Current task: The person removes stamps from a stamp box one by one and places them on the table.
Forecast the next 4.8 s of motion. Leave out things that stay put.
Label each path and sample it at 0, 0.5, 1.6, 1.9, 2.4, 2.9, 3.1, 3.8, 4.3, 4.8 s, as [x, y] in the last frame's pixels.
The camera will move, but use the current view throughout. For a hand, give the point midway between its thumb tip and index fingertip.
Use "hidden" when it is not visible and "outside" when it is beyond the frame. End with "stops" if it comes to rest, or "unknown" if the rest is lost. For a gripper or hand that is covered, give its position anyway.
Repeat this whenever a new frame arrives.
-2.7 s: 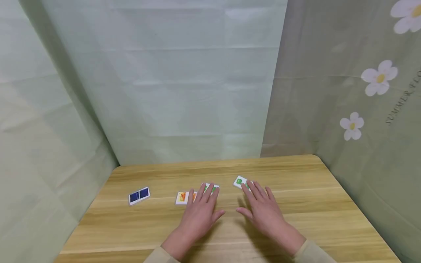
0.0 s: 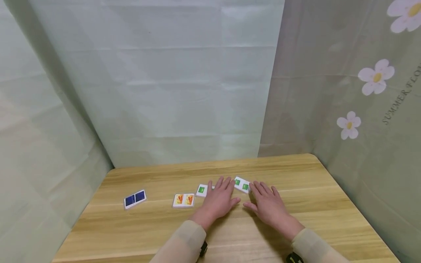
white stamp box base: [242, 185] [243, 184] [243, 185] [242, 186] [241, 191] [239, 195] [239, 198] [240, 205] [242, 209] [243, 210]
clear plastic lid: [242, 184] [243, 183] [243, 184] [242, 186] [241, 190] [239, 194] [239, 197] [240, 204] [242, 208] [243, 209]
green stamp: [245, 186] [245, 186] [246, 187] [246, 188] [246, 191] [245, 196] [244, 198] [245, 205] [247, 209] [248, 210]
green stamp: [237, 183] [237, 182] [238, 183] [237, 185] [236, 189] [234, 195] [234, 197] [235, 205] [236, 208] [237, 210]
right hand: [241, 194] [241, 195] [241, 196] [241, 197] [242, 201] [241, 205] [240, 206] [243, 213] [245, 217] [246, 220]

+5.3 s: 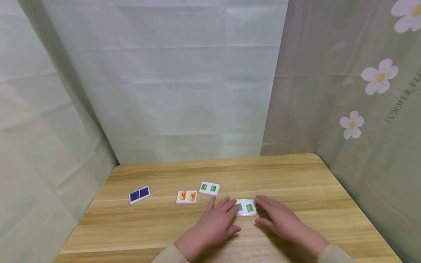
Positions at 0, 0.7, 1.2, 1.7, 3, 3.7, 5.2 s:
clear plastic lid: [245, 207] [245, 207] [245, 207] [245, 207] [246, 207] [246, 206] [240, 198]
left hand: [233, 218] [235, 208] [234, 209] [235, 209] [236, 208] [236, 207] [229, 198]

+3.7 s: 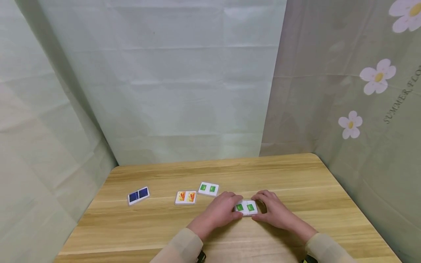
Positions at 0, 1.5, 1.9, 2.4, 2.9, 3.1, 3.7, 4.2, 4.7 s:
clear plastic lid: [245, 207] [240, 198] [238, 194] [235, 187] [233, 186] [232, 186] stops
left hand: [235, 208] [229, 199] [226, 192] [224, 186] [222, 185] [221, 186] stops

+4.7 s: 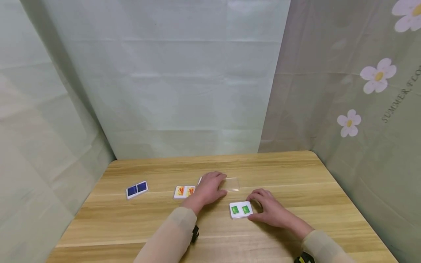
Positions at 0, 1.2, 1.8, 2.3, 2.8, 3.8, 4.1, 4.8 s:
left hand: [219, 184] [226, 208] [226, 211] stops

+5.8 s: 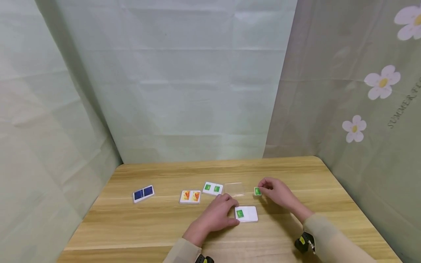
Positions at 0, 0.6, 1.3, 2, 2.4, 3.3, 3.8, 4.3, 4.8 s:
green stamp: [258, 191] [259, 183] stops
right hand: [252, 190] [254, 182] [255, 181] [255, 182] [255, 182] [256, 185] [247, 195] [239, 204] [237, 209]

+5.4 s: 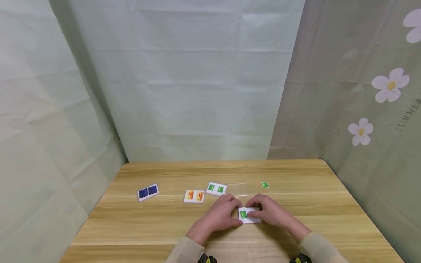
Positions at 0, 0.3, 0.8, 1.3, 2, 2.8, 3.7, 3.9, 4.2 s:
green stamp: [243, 215] [243, 214] [244, 214] [246, 210] [247, 210] [260, 196] [271, 185] stops
right hand: [239, 212] [239, 213] [239, 213] [240, 211] [242, 210] [254, 194] [266, 184] stops

